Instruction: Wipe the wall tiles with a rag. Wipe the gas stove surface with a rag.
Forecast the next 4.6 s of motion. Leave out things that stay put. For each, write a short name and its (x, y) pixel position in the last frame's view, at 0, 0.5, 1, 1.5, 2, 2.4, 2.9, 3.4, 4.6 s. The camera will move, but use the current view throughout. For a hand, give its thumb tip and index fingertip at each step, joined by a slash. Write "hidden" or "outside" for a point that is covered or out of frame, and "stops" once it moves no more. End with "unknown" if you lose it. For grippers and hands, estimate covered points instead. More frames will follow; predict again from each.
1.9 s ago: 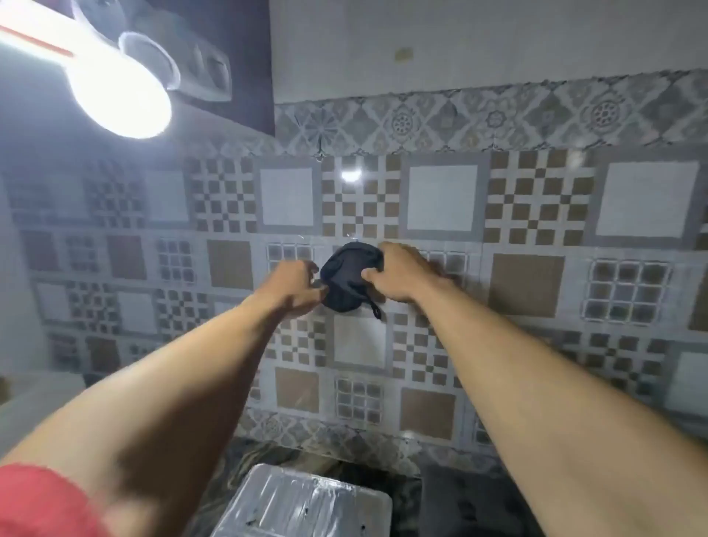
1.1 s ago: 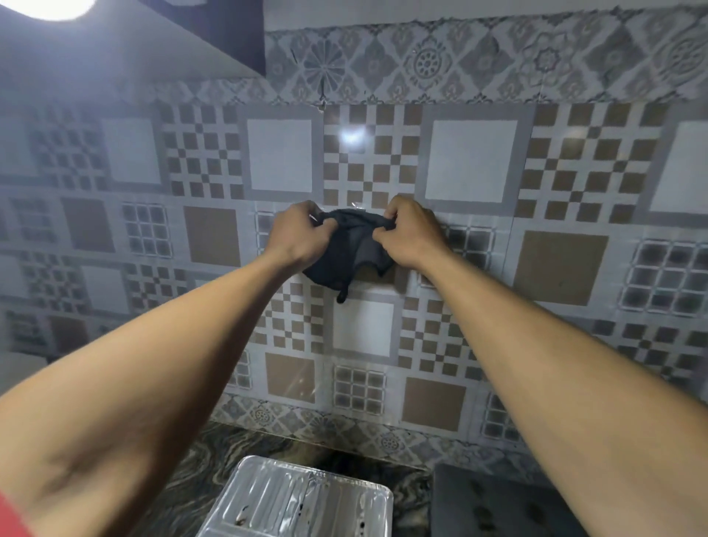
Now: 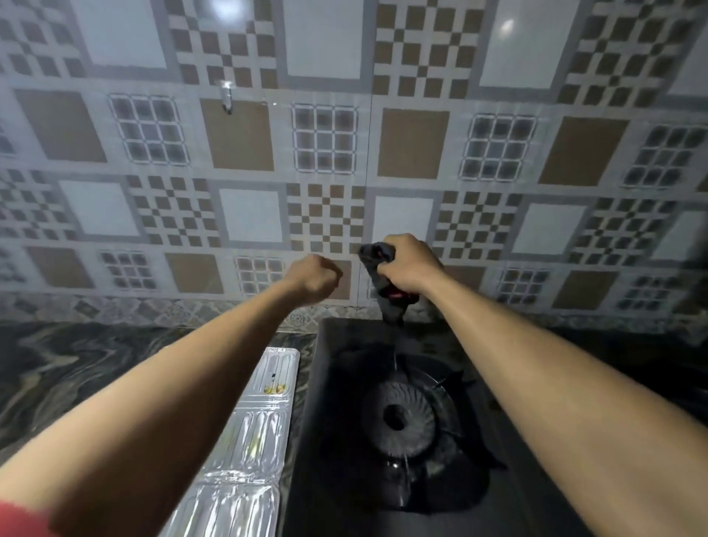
dark gray rag: (386, 281) (371, 332) (365, 344) (365, 347) (365, 344) (399, 346) (442, 341) (482, 347) (535, 353)
left hand: (339, 278)/(345, 281) (326, 343)/(327, 316) (327, 343)/(325, 316) (329, 343)/(327, 316) (328, 344)/(327, 316) (328, 343)/(328, 313) (380, 337)/(365, 325) (400, 341)/(368, 327) (397, 346)/(393, 330)
right hand: (383, 266)/(381, 263) (365, 334)/(361, 319) (369, 345)/(347, 339) (370, 347)/(346, 344) (367, 341)/(343, 339) (409, 327)/(372, 351) (434, 347)/(409, 331) (440, 341)/(428, 323) (494, 346)/(486, 328)

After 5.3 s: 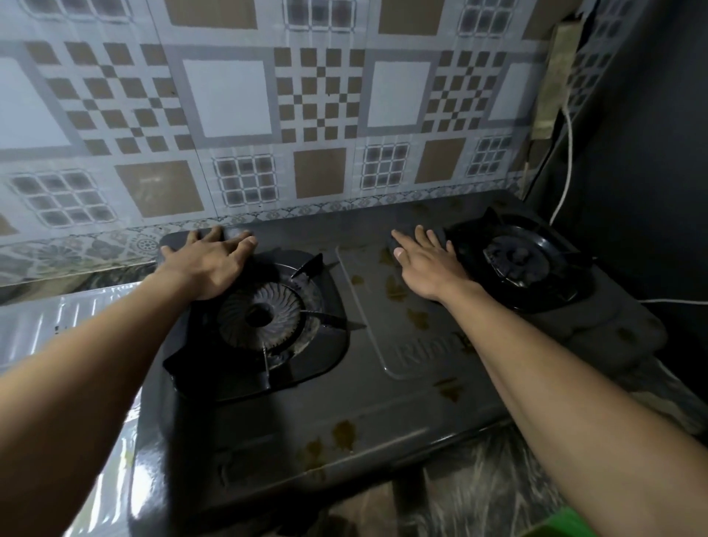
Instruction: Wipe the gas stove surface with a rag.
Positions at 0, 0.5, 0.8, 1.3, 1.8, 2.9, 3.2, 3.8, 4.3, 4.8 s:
dark gray rag: (429, 252) (374, 243) (383, 264) (423, 262) (451, 287) (436, 337) (390, 371) (456, 334) (454, 323) (415, 248)
left hand: (251, 242)/(253, 230) (249, 243)/(251, 230) (249, 243)/(250, 232) (247, 244)/(249, 235) (253, 238)/(250, 236) (256, 234)/(236, 239) (256, 236)/(230, 243) (306, 238)/(286, 220) (376, 260)/(363, 230) (377, 260)/(361, 230)
right hand: (402, 247)/(397, 229) (340, 249)/(322, 237) (347, 276)/(326, 262) (404, 261)/(395, 243) (425, 281)/(419, 261) (404, 335)/(402, 301) (369, 384)/(348, 349) (433, 335)/(422, 306) (442, 334)/(433, 295) (412, 253)/(406, 230)

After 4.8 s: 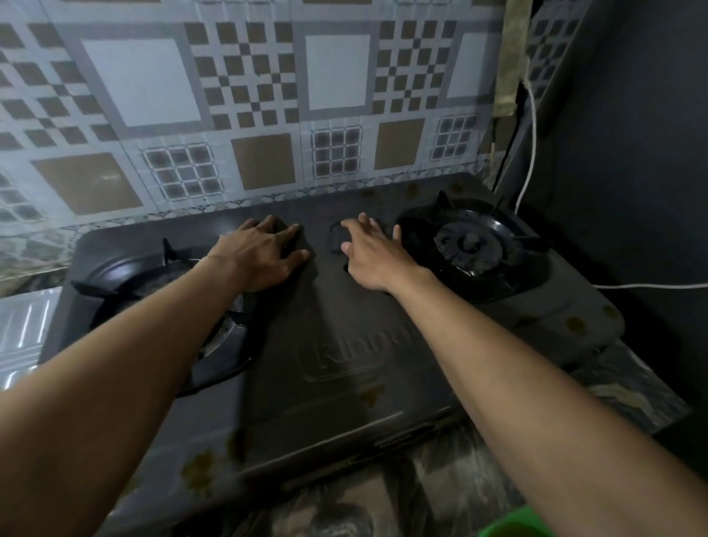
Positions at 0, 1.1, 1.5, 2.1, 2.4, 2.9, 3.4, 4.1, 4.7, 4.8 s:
dark gray rag: (354, 238) (418, 187) (454, 189) (501, 199) (519, 207) (570, 252) (542, 313) (380, 381) (524, 322) (529, 314)
left hand: (308, 252)/(297, 220) (309, 249)/(302, 215) (358, 248)/(341, 216) (368, 259)/(349, 220) (367, 261)/(349, 220) (366, 263)/(348, 222) (369, 261)/(347, 224) (349, 281)/(341, 242) stops
right hand: (349, 243)/(346, 219) (405, 184)/(407, 184) (467, 186)/(437, 179) (505, 194)/(483, 197) (532, 216)/(508, 202) (579, 254)/(544, 243) (565, 321)/(537, 295) (373, 380)/(366, 346) (527, 330)/(520, 308) (532, 322)/(530, 302)

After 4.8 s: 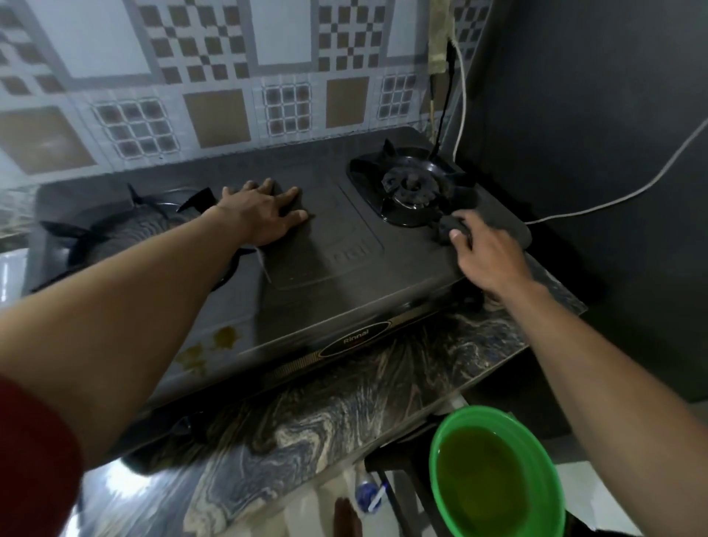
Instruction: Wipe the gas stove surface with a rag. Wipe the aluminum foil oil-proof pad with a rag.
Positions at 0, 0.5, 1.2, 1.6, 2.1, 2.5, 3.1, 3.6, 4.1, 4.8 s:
dark gray rag: (456, 229) (350, 266) (186, 333) (115, 379) (81, 393) (277, 305) (40, 402) (121, 394) (94, 410) outside
left hand: (304, 214)/(295, 188) (197, 250)/(201, 214) (68, 398)/(89, 300) (60, 432)/(82, 306) (51, 442)/(73, 298) (65, 431)/(56, 303) (54, 448)/(15, 320) (56, 451)/(22, 326) (56, 395)/(69, 364) outside
right hand: (458, 233)/(457, 221) (354, 267)/(350, 248) (185, 332)/(187, 306) (121, 379)/(99, 350) (89, 386)/(60, 370) (288, 308)/(284, 287) (39, 392)/(16, 374) (150, 412)/(105, 363) (106, 348)/(66, 362) outside

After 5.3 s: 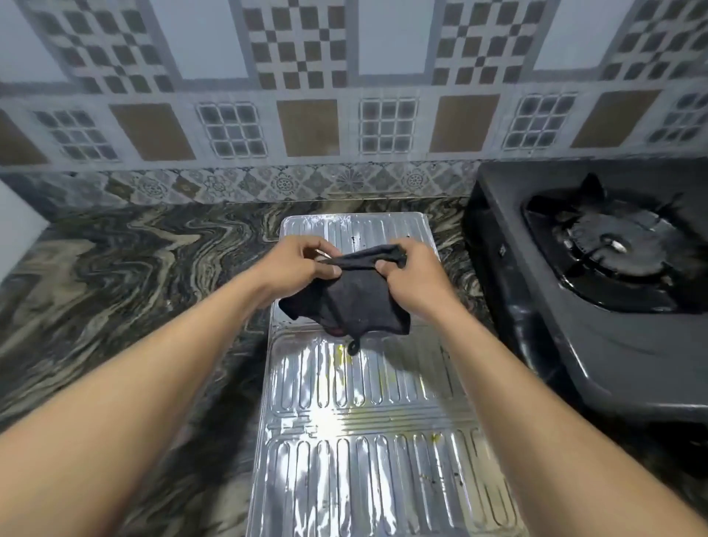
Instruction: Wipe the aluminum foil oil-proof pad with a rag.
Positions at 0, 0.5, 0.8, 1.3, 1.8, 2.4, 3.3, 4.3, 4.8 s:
dark gray rag: (352, 295) (360, 274) (368, 261) (320, 263) (346, 245) (405, 268) (320, 304) (411, 311) (351, 371)
left hand: (338, 271)/(339, 263) (299, 261)/(299, 222) (293, 279)/(290, 225) (292, 280)/(288, 227) (292, 279)/(287, 226) (296, 278)/(292, 227) (290, 330)/(288, 257) (286, 379)/(293, 293) (283, 381)/(290, 294)
right hand: (379, 258)/(379, 261) (373, 241)/(378, 221) (349, 253)/(378, 236) (297, 264)/(301, 240) (327, 234)/(332, 218) (393, 255)/(405, 237) (303, 300)/(297, 282) (395, 299)/(404, 278) (336, 373)/(328, 342)

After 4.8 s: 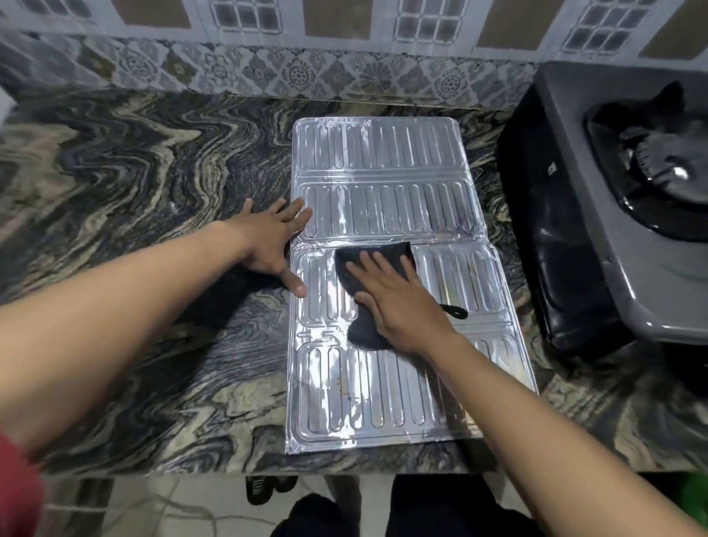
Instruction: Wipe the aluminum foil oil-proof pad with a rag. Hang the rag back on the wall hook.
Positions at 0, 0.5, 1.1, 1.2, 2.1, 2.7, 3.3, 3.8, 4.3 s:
dark gray rag: (376, 290) (436, 298) (451, 331) (455, 333) (367, 414) (466, 420) (528, 361) (605, 98) outside
left hand: (306, 295)/(309, 206) (312, 295)/(314, 206) (312, 296)/(313, 209) (312, 298)/(316, 215) (303, 346)/(314, 272) (338, 350)/(354, 279) (556, 280)/(524, 277) outside outside
right hand: (362, 291)/(353, 260) (417, 290)/(423, 260) (428, 328)/(434, 293) (434, 327)/(441, 292) (346, 426)/(338, 378) (477, 374)/(461, 368) (529, 366)/(540, 311) outside outside

